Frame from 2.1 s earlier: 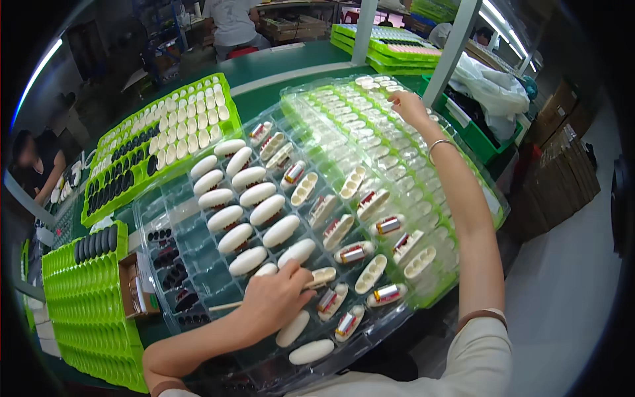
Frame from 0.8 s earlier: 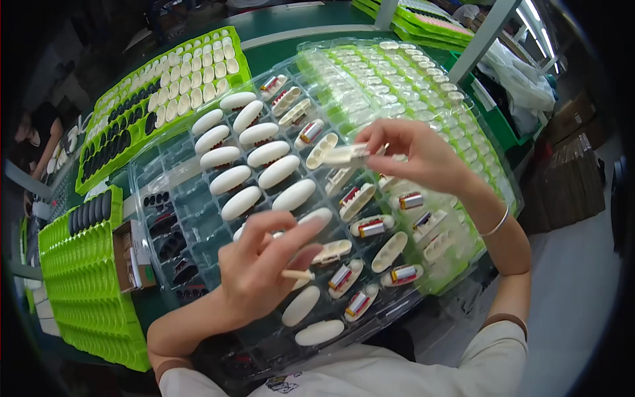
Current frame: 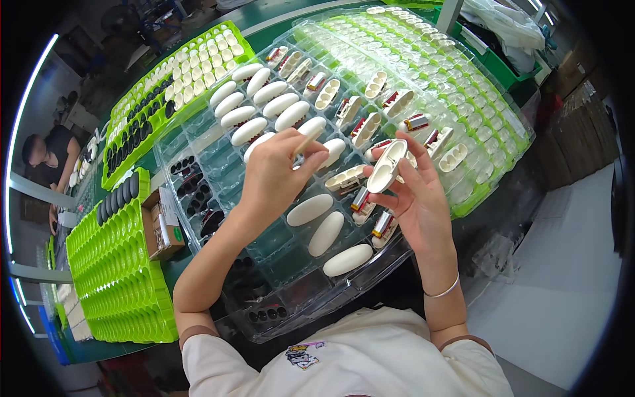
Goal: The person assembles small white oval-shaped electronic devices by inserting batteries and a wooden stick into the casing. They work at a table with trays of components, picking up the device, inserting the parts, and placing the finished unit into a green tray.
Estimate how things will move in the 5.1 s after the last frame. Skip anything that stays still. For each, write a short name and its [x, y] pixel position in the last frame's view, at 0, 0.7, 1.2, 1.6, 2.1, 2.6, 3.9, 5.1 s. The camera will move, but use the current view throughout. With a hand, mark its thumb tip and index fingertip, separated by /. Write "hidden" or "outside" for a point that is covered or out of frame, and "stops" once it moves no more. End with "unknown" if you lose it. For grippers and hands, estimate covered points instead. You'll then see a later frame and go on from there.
wooden stick: [306, 144] [303, 197] [322, 167] [314, 167] [310, 164] [312, 169] [303, 162] [302, 167]
white oval case lid: [387, 166] [390, 168] [387, 169] [376, 179] [367, 191] [353, 201] [372, 187] [367, 190]
white case insert with battery: [345, 179] [349, 177] [351, 164] [337, 166] [336, 199] [332, 209] [350, 182] [349, 186]
left hand: [322, 159]/[320, 154] [341, 193]/[337, 183] [337, 170]/[331, 169] [334, 158]/[334, 161] [334, 182]/[324, 175] [341, 189]/[332, 178] [345, 202]/[349, 159] [344, 204]/[352, 165]
right hand: [403, 161]/[398, 136] [397, 172]/[402, 137] [395, 173]/[399, 137] [380, 187]/[383, 145] [360, 206]/[362, 156] [348, 219]/[345, 170] [361, 200]/[373, 152] [355, 205]/[368, 154]

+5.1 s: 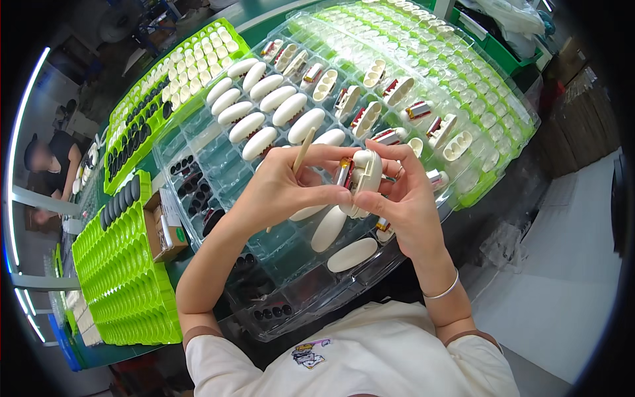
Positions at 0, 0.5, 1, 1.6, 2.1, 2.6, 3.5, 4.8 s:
wooden stick: [300, 161] [313, 203] [315, 219] [179, 231] [142, 233] [141, 237] [330, 213] [323, 184]
white oval case lid: [368, 182] [371, 162] [370, 176] [408, 158] [392, 160] [383, 160] [373, 167] [381, 175]
white case insert with battery: [350, 179] [359, 155] [358, 162] [398, 149] [381, 154] [371, 154] [359, 157] [368, 164]
left hand: [345, 197]/[352, 156] [359, 200]/[355, 141] [358, 196]/[350, 143] [230, 159]/[221, 152] [159, 218]/[155, 219] [158, 219]/[154, 220] [346, 198]/[347, 189] [377, 218]/[339, 161]
right hand: [356, 199]/[368, 145] [362, 170]/[376, 135] [375, 178]/[364, 128] [422, 147]/[398, 121] [405, 143]/[379, 126] [396, 141]/[369, 128] [394, 149]/[365, 130] [404, 158]/[369, 131]

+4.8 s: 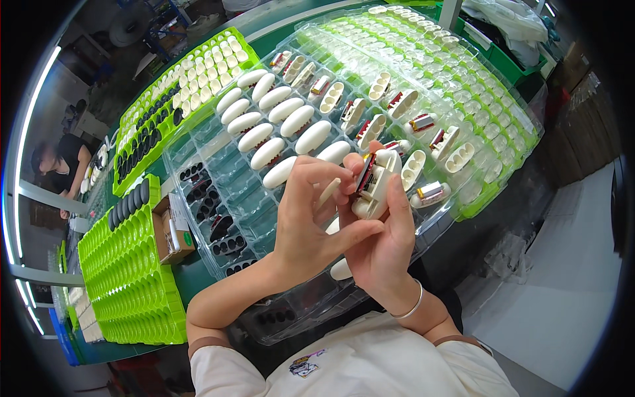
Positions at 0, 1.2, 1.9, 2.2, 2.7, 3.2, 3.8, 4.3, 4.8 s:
wooden stick: [326, 195] [315, 171] [374, 223] [375, 220] [379, 220] [376, 216] [367, 221] [373, 214] [376, 215]
white oval case lid: [382, 187] [375, 185] [414, 193] [413, 194] [415, 193] [410, 190] [405, 184] [408, 187] [413, 189]
white case insert with battery: [370, 177] [364, 175] [401, 179] [398, 182] [401, 180] [397, 177] [393, 173] [396, 175] [400, 176]
left hand: [378, 228]/[342, 173] [331, 192]/[320, 167] [368, 238]/[374, 207] [370, 235]/[371, 219] [364, 232]/[373, 222] [368, 230]/[374, 215] [372, 232]/[371, 213] [366, 228]/[367, 214] [367, 231]/[371, 211]
right hand: [405, 171]/[371, 144] [404, 168]/[369, 138] [445, 186]/[419, 138] [442, 188]/[412, 143] [444, 192]/[421, 143] [439, 184]/[413, 141] [436, 171]/[403, 141] [438, 178]/[409, 140] [441, 184]/[422, 143]

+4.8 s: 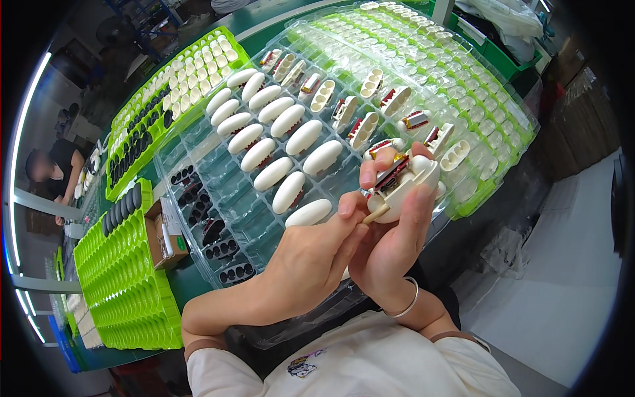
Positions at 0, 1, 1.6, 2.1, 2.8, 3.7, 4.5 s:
wooden stick: [370, 218] [390, 210] [320, 239] [317, 242] [306, 236] [289, 243] [308, 240]
white oval case lid: [408, 192] [427, 186] [433, 186] [430, 191] [436, 191] [395, 189] [410, 195]
white case insert with battery: [394, 179] [415, 174] [421, 175] [420, 180] [427, 178] [384, 176] [396, 178]
left hand: [360, 234]/[365, 213] [380, 229]/[370, 212] [382, 225]/[376, 202] [381, 226]/[367, 212] [373, 232]/[371, 211] [347, 234]/[354, 212] [356, 228]/[358, 208]
right hand: [437, 187]/[416, 143] [442, 182]/[414, 147] [453, 184]/[430, 146] [450, 186]/[424, 143] [460, 188]/[439, 145] [420, 176]/[394, 146] [441, 190]/[417, 144]

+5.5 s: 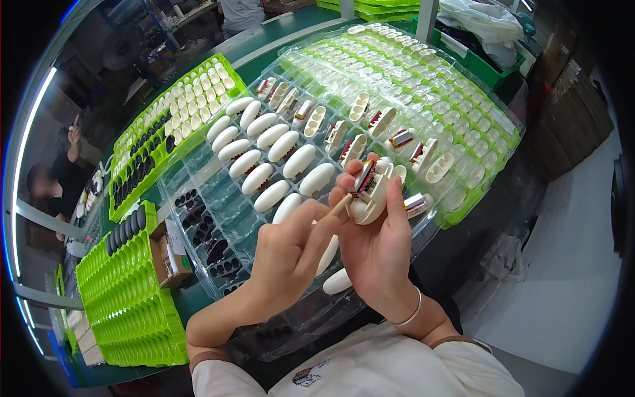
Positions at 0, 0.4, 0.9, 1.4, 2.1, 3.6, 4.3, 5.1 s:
wooden stick: [334, 211] [300, 190] [289, 188] [302, 219] [240, 163] [308, 234] [309, 236] [307, 245]
white oval case lid: [374, 195] [355, 197] [360, 192] [349, 175] [332, 207] [336, 199] stops
white case insert with battery: [364, 183] [335, 189] [336, 186] [343, 196] hidden hidden hidden hidden
left hand: [334, 225]/[333, 214] [334, 211]/[328, 190] [329, 213]/[317, 172] [333, 217]/[323, 182] [272, 170]/[267, 151] [362, 236]/[342, 228] [359, 240]/[345, 227] [364, 239]/[348, 228]
right hand: [405, 178]/[371, 157] [361, 194]/[347, 152] [347, 210]/[353, 167] [348, 201]/[353, 167] [345, 206]/[326, 197] [419, 90]/[418, 71] [427, 88]/[420, 72] [371, 34]/[364, 29]

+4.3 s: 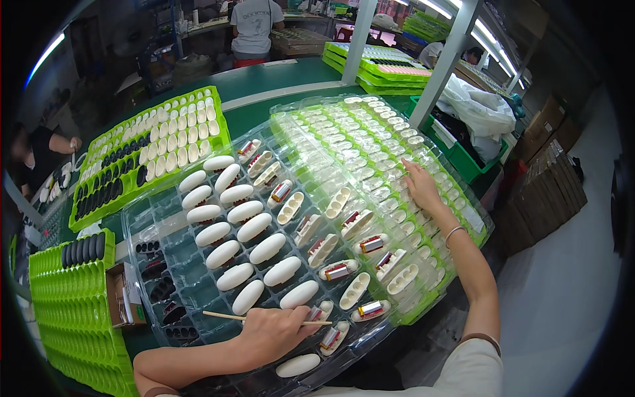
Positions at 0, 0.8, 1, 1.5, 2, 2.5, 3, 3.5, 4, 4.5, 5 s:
wooden stick: [268, 320] [266, 328] [265, 326] [274, 327] [203, 301] [214, 300] [247, 317] [260, 297] [273, 311] [235, 313] [246, 339]
white oval case lid: hidden [364, 98] [359, 103] [351, 88] [260, 217] [266, 273] [300, 290] [352, 290] [367, 287] [326, 316] [314, 324]
white case insert with battery: [319, 314] [319, 314] [319, 314] [319, 314] [319, 314] [319, 314] [319, 314] [319, 314] [321, 312] [294, 312] [289, 316]
left hand: [316, 331]/[304, 316] [321, 332]/[307, 320] [322, 331]/[312, 318] [327, 336]/[315, 316] [217, 276]/[212, 247] [267, 311]/[261, 281] [287, 322]/[297, 302] [279, 311]/[275, 294] [319, 322]/[306, 309] [273, 312]/[272, 292] [273, 334]/[282, 305]
right hand: [408, 179]/[406, 161] [367, 108]/[362, 101] [366, 107]/[363, 102] [360, 93]/[361, 90] [290, 217]/[285, 209] [293, 275]/[289, 262] [319, 285]/[309, 245] [366, 291]/[365, 252] [376, 288]/[380, 251] [336, 319]/[334, 271] [320, 331]/[320, 281]

